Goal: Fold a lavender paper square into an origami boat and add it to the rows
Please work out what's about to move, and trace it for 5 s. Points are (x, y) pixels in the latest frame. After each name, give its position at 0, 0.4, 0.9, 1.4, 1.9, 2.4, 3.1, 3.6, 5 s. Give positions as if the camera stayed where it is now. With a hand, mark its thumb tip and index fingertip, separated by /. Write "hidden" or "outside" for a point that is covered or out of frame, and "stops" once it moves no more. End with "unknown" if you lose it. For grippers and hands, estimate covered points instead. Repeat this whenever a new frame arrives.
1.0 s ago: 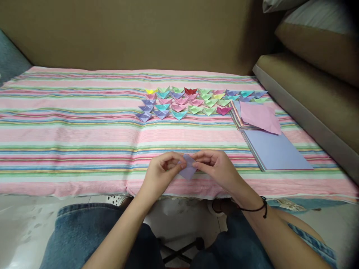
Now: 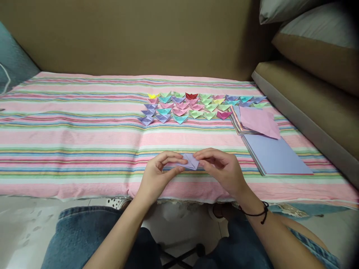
folded lavender origami paper: (190, 162) (187, 162) (184, 170) (187, 178) (185, 176) (185, 176) (185, 171) stops
left hand: (185, 167)/(182, 159) (188, 169)/(174, 147) (188, 167)/(178, 157) (181, 172)/(185, 169) (180, 187)/(190, 177) (182, 191)/(190, 179) (186, 182)/(190, 176) (177, 174)/(180, 176) (183, 169)/(183, 170)
right hand: (200, 161)/(196, 160) (192, 165)/(198, 153) (189, 164)/(188, 155) (185, 166)/(184, 161) (187, 165)/(187, 168) (194, 178)/(187, 176) (194, 178)/(187, 178) (193, 175)/(191, 179) (191, 170)/(196, 176)

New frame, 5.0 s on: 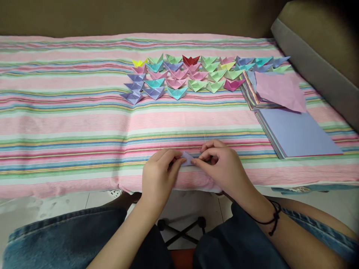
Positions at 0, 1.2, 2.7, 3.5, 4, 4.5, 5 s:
folded lavender origami paper: (187, 159) (186, 157) (192, 157) (193, 161) (196, 162) (197, 164) (193, 156)
left hand: (182, 158)/(183, 159) (185, 156)/(188, 151) (190, 155)/(191, 150) (191, 155)/(190, 149) (194, 157)/(192, 150) (195, 159)/(192, 153) (188, 155)/(173, 146)
right hand: (192, 158)/(198, 165) (193, 155)/(186, 155) (195, 153)/(193, 142) (197, 152)/(197, 152) (203, 147)/(201, 148) (198, 148)/(198, 152) (192, 151)/(191, 156)

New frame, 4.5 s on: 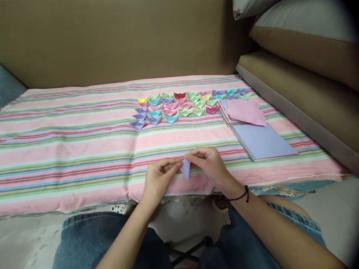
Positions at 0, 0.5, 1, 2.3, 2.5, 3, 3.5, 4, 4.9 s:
folded lavender origami paper: (186, 167) (182, 162) (179, 158) (176, 154) (179, 156) (177, 155) (174, 153) (174, 153) (178, 159)
left hand: (184, 164)/(183, 161) (179, 161)/(169, 157) (178, 160)/(167, 154) (177, 159)/(167, 155) (180, 160)/(170, 157) (177, 159)/(164, 160) (173, 158)/(160, 161) (174, 158)/(160, 161) (180, 163)/(166, 163)
right hand: (184, 156)/(186, 159) (180, 158)/(182, 163) (180, 160)/(179, 163) (180, 160)/(179, 158) (182, 157)/(182, 160) (182, 159)/(183, 162) (182, 161)/(182, 157) (183, 158)/(183, 161) (183, 160)/(183, 165)

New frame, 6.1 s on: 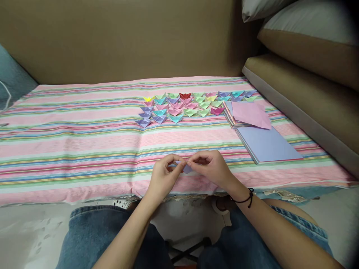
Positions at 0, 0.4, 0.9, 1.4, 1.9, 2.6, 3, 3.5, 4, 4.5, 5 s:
folded lavender origami paper: (186, 167) (185, 162) (187, 166) (185, 165) (188, 160) (184, 163) (184, 160) stops
left hand: (187, 161)/(186, 164) (179, 157)/(178, 160) (183, 161)/(183, 165) (182, 161)/(182, 164) (179, 158)/(178, 164) (192, 165)/(185, 168) (187, 162)/(182, 166) (186, 163)/(185, 157) (184, 160)/(182, 154) stops
right hand: (189, 163)/(188, 166) (192, 159)/(192, 163) (189, 163)/(190, 166) (191, 160)/(192, 163) (192, 156)/(193, 159) (187, 164)/(188, 161) (187, 162)/(190, 156) (189, 161)/(186, 156) (188, 162)/(187, 154) stops

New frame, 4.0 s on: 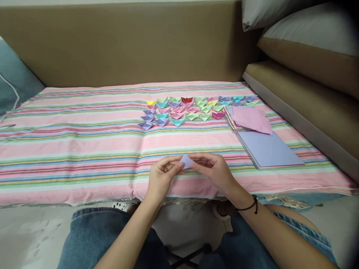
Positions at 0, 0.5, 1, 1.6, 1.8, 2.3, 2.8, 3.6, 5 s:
left hand: (186, 164)/(183, 157) (184, 162)/(183, 156) (185, 164)/(185, 156) (188, 165)/(187, 160) (190, 168)/(188, 160) (181, 161)/(187, 157) (189, 170)/(183, 157) (185, 164)/(186, 160) (188, 164)/(185, 169)

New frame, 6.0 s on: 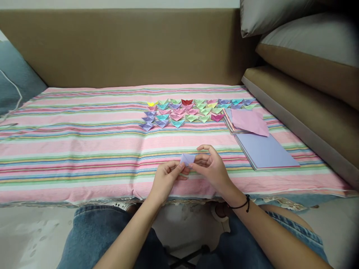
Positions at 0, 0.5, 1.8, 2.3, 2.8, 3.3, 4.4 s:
folded lavender origami paper: (187, 160) (183, 166) (186, 165) (186, 163) (189, 164) (186, 160) (185, 163)
left hand: (188, 164)/(189, 170) (186, 164)/(186, 167) (186, 163)/(181, 163) (185, 162)/(185, 161) (190, 168)/(187, 157) (188, 168)/(184, 153) (185, 166)/(183, 160)
right hand: (189, 165)/(198, 152) (188, 167)/(196, 151) (190, 164)/(196, 153) (189, 163)/(194, 157) (192, 159)/(192, 156) (188, 166)/(186, 155) (187, 170)/(186, 159)

